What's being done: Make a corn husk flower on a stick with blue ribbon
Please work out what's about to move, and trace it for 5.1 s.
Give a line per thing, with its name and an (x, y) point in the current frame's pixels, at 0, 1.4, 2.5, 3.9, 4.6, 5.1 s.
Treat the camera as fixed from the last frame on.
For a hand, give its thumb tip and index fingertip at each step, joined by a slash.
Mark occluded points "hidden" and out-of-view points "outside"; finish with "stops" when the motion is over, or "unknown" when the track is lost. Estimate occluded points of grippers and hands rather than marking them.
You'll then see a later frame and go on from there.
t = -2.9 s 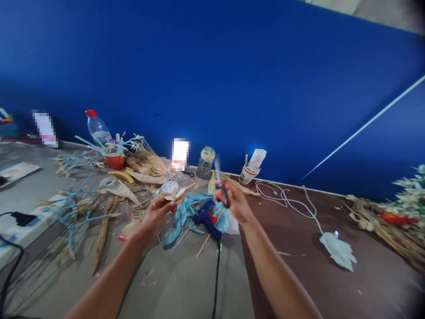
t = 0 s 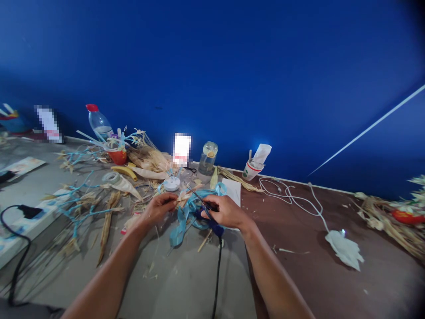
corn husk flower piece: (184, 198) (174, 187) (181, 190) (181, 193) stops
black-handled scissors: (204, 206) (181, 217) (184, 222) stops
left hand: (180, 203)/(180, 201) (171, 195)/(169, 194) (172, 194)/(173, 192) (177, 197)/(179, 197) (178, 198)/(178, 197) (181, 201)/(182, 200)
right hand: (202, 214)/(203, 210) (183, 220)/(189, 216) (181, 194)/(183, 198) (180, 199)/(181, 203) (180, 199)/(183, 203) (180, 202)/(179, 204)

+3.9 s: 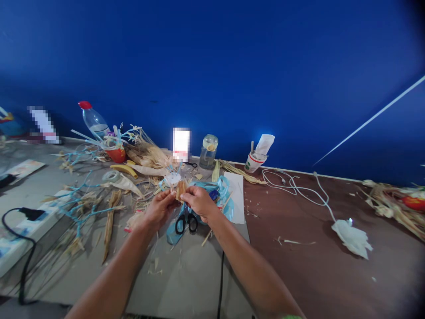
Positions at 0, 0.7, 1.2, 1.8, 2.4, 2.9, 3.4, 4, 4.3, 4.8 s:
corn husk flower piece: (181, 189) (182, 188) (182, 191) (176, 195) (178, 189) (181, 189) (178, 189) (169, 185) stops
black-handled scissors: (186, 217) (186, 217) (186, 217) (186, 217) (186, 217) (186, 217) (186, 217) (178, 226) (186, 220) (204, 210)
left hand: (177, 193)/(179, 193) (178, 194)/(179, 193) (181, 197)/(183, 196) (176, 193)/(174, 195) (180, 195)/(181, 198) (181, 197)/(181, 202) (179, 195)/(178, 202) (174, 190)/(174, 195) (173, 189)/(175, 193) (173, 193)/(172, 197)
right hand: (181, 195)/(182, 199) (181, 195)/(184, 199) (181, 198)/(180, 200) (200, 183)/(203, 183) (180, 190)/(183, 195) (187, 187)/(186, 193) (192, 181)/(192, 190) (185, 220)/(184, 209) (187, 227)/(192, 210) (203, 216)/(204, 206)

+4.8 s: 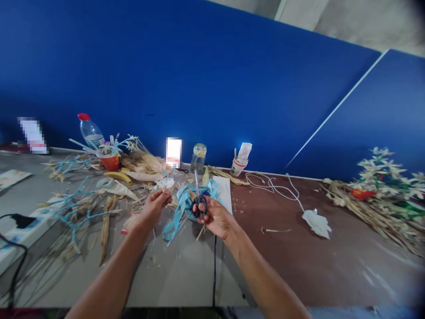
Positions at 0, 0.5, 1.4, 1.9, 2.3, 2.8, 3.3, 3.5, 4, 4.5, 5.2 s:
corn husk flower piece: (166, 186) (168, 191) (178, 189) (172, 188) (171, 189) (173, 190) (174, 192) (174, 192) (168, 185) (163, 183) (162, 182)
black-handled scissors: (199, 199) (195, 186) (192, 188) (194, 191) (207, 201) (206, 205) (206, 205) (206, 206) (200, 202) (179, 214) (183, 198)
left hand: (170, 191)/(169, 197) (174, 195)/(172, 202) (181, 195)/(179, 202) (175, 194)/(174, 202) (173, 195)/(167, 204) (175, 197)/(167, 205) (176, 198)/(168, 205) (176, 199)/(170, 205) (172, 191)/(169, 197) (168, 188)/(167, 193) (165, 187)/(166, 194)
right hand: (198, 206)/(198, 201) (187, 191)/(188, 183) (184, 192)/(188, 185) (185, 194)/(185, 190) (205, 207)/(200, 205) (206, 213)/(199, 210) (206, 213)/(202, 212) (208, 212)/(202, 211) (195, 207)/(195, 208) (182, 221)/(180, 214) (181, 202)/(179, 200)

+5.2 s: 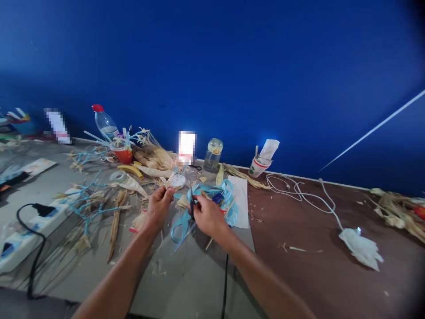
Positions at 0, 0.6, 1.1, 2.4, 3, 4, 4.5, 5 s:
corn husk flower piece: (171, 182) (177, 185) (177, 184) (179, 185) (177, 185) (177, 184) (173, 183) (172, 182)
black-handled scissors: (193, 201) (182, 206) (183, 206) (184, 208) (181, 211) (182, 211) (189, 206) (182, 230)
right hand: (190, 205)/(189, 201) (179, 212)/(180, 203) (183, 212)/(180, 203) (178, 213)/(180, 208) (175, 219)/(176, 210) (176, 220)/(176, 207) (183, 210)/(184, 203) (183, 231)/(186, 225)

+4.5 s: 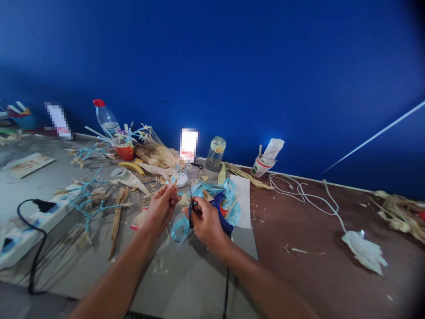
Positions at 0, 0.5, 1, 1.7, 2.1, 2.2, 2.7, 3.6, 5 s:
corn husk flower piece: (175, 182) (175, 181) (178, 185) (188, 188) (187, 188) (186, 189) (187, 195) (186, 199) (184, 201)
black-handled scissors: (191, 205) (184, 229) (188, 229) stops
left hand: (177, 185)/(174, 192) (176, 186)/(174, 190) (180, 188)/(180, 193) (184, 194)/(186, 191) (183, 197)/(185, 192) (183, 197)/(185, 192) (185, 200)/(184, 194) (181, 199)/(182, 197) (181, 199)/(180, 196)
right hand: (186, 209)/(187, 202) (185, 230)/(188, 224) (187, 199)/(184, 202) (197, 182)/(196, 185) (193, 185)/(193, 188) (192, 187)/(192, 189) (193, 186)/(195, 194) (203, 174)/(196, 189) (201, 178)/(206, 187)

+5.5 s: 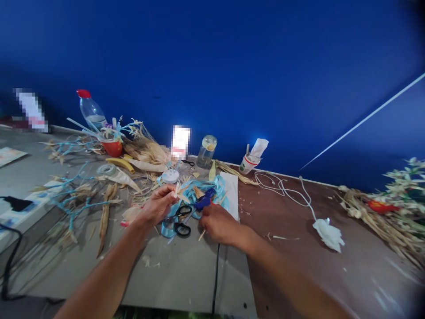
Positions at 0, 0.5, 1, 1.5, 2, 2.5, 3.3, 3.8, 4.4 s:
thin wooden stick: (203, 234) (197, 244) (218, 281) (242, 187) (203, 208) (206, 209) (217, 209) (203, 211) (222, 203)
right hand: (205, 224)/(203, 227) (203, 242)/(201, 239) (217, 272)/(214, 291) (242, 168)/(232, 156) (188, 190)/(178, 187) (186, 190)/(184, 199) (203, 172)/(207, 191) (186, 189)/(192, 205) (210, 170)/(214, 188)

